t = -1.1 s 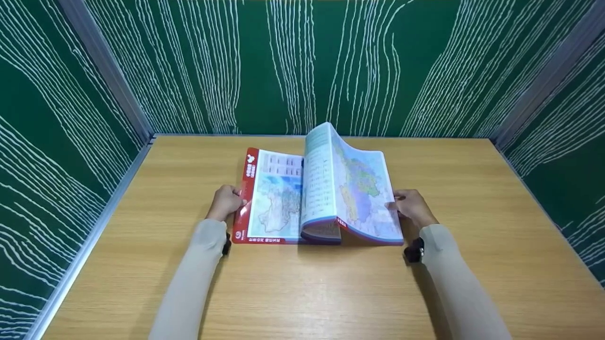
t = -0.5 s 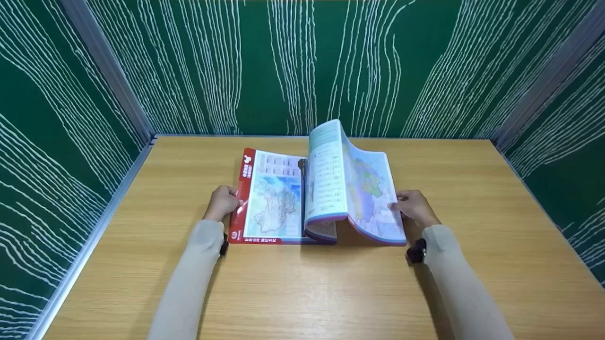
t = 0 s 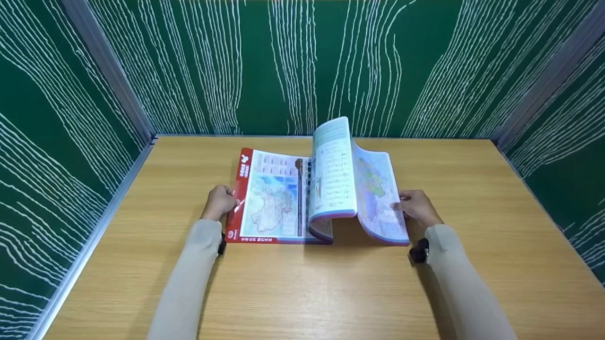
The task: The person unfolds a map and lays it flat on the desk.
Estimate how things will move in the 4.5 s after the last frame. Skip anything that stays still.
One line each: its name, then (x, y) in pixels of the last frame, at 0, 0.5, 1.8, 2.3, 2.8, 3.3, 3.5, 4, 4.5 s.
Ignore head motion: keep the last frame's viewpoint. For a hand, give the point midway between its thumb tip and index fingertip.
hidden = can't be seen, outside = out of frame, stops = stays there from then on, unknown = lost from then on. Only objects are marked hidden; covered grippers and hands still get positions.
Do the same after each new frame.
left hand: (250, 196) (244, 196) (238, 194) (235, 193) (232, 193) (230, 193) (229, 192) (222, 193) (222, 193)
right hand: (404, 199) (405, 198) (413, 199) (416, 199) (421, 199) (425, 198) (426, 198) (430, 198) (436, 198)

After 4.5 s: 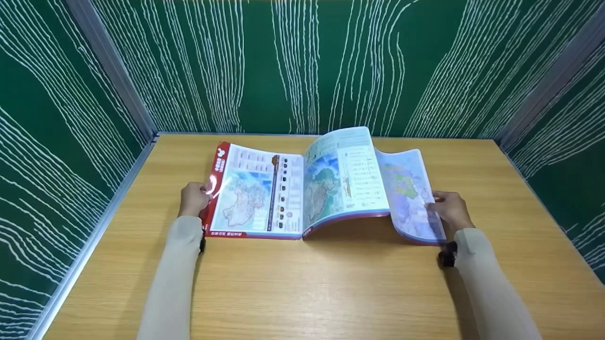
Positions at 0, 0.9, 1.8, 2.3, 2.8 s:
left hand: (223, 192) (217, 191) (211, 192) (208, 192) unknown
right hand: (439, 198) (449, 198) (459, 200) (462, 201) unknown

